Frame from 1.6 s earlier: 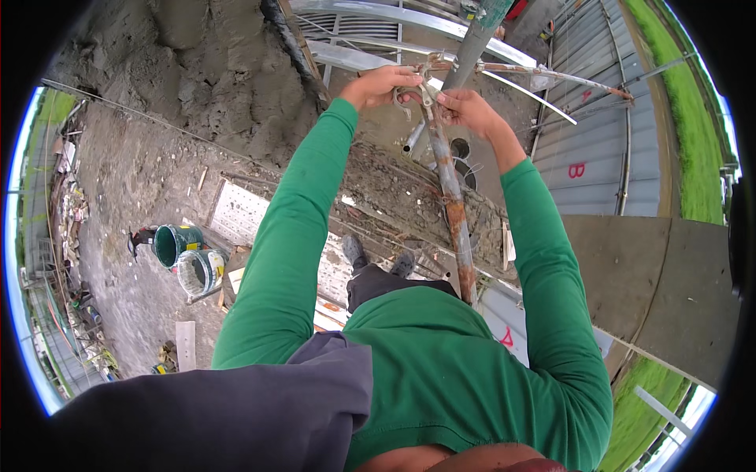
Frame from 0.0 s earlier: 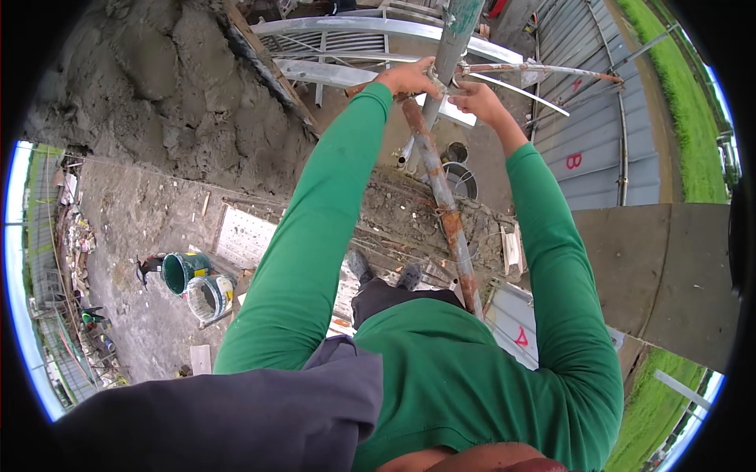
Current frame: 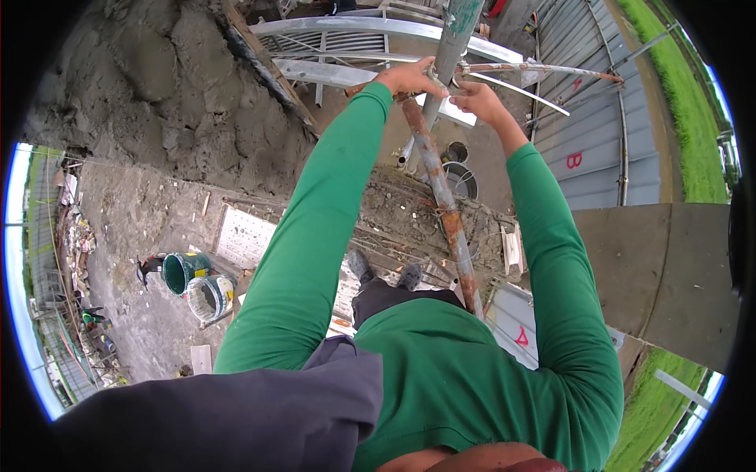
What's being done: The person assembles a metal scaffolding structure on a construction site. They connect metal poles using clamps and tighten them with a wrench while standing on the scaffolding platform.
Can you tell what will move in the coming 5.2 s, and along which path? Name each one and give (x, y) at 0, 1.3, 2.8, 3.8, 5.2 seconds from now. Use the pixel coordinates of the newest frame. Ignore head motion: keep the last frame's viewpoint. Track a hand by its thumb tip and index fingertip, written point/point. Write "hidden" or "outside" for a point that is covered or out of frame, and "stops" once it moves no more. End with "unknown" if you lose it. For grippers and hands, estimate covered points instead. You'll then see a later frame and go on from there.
left hand: (446, 91)/(433, 62) (450, 82)/(433, 65) (459, 82)/(427, 66) stops
right hand: (449, 98)/(450, 90) (460, 85)/(454, 85) (453, 81)/(451, 82) stops

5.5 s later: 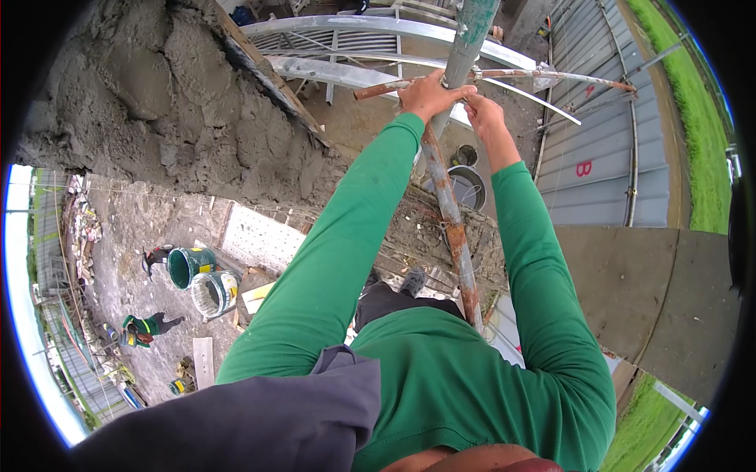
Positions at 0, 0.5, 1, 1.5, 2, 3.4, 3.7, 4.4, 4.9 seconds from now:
metal scaffold clamp: (458, 92) (457, 92) (458, 92) (459, 94) (460, 94) (450, 89) (441, 86) (429, 94) (429, 94)
left hand: (475, 94)/(445, 77) (475, 95)/(443, 75) (473, 93)/(444, 78) (475, 94)/(445, 76) (475, 95)/(441, 75) (473, 94)/(443, 78) (461, 100)/(439, 80) (402, 191)/(395, 174) (411, 213)/(410, 206)
right hand: (466, 93)/(466, 94) (466, 92)/(467, 92) (467, 93)/(465, 91) (468, 93)/(467, 91) (470, 95)/(467, 94) (477, 115)/(472, 118) (479, 223)/(488, 217) (461, 275)/(477, 254) (474, 348)/(481, 335)

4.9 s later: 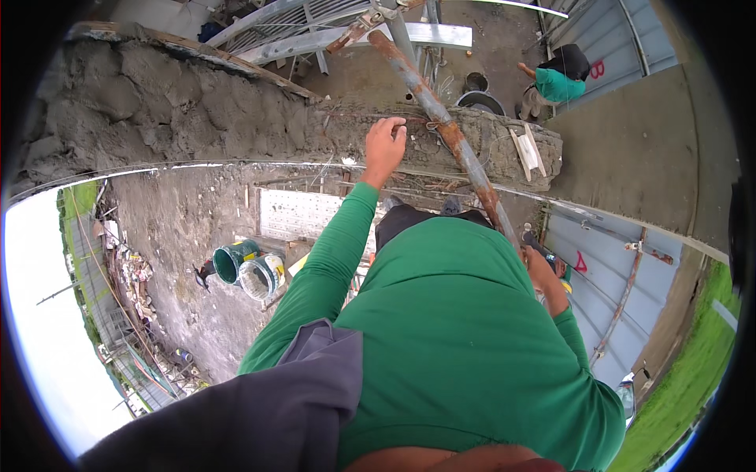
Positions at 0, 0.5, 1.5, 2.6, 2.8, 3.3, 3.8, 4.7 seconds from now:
left hand: (403, 128)/(401, 121) (414, 78)/(398, 90) (426, 86)/(410, 99) stops

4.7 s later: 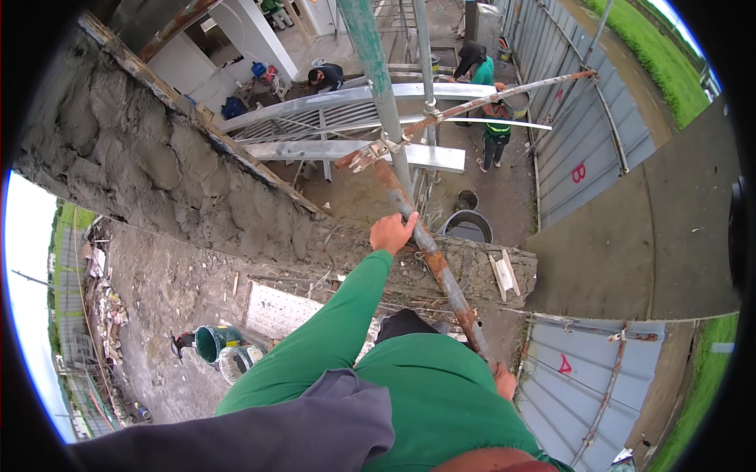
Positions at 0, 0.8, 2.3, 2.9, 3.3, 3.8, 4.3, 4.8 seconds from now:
right hand: (487, 369)/(497, 371) (489, 379)/(499, 367) (440, 292)/(453, 263) (499, 368)/(507, 356) (495, 365)/(504, 353) (494, 368)/(504, 356) stops

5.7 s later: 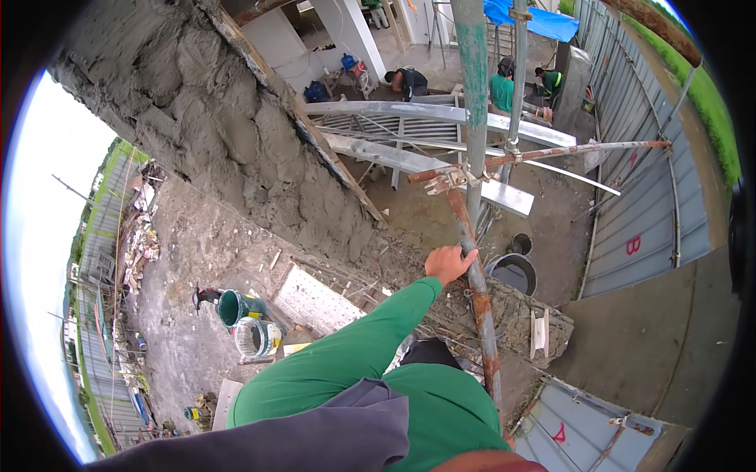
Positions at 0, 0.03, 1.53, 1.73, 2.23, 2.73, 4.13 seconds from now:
right hand: (487, 425)/(503, 421) (487, 426)/(503, 421) (482, 438)/(497, 435) (484, 437)/(497, 435) (484, 442)/(496, 437) (484, 440)/(496, 434) (490, 441)/(503, 439)

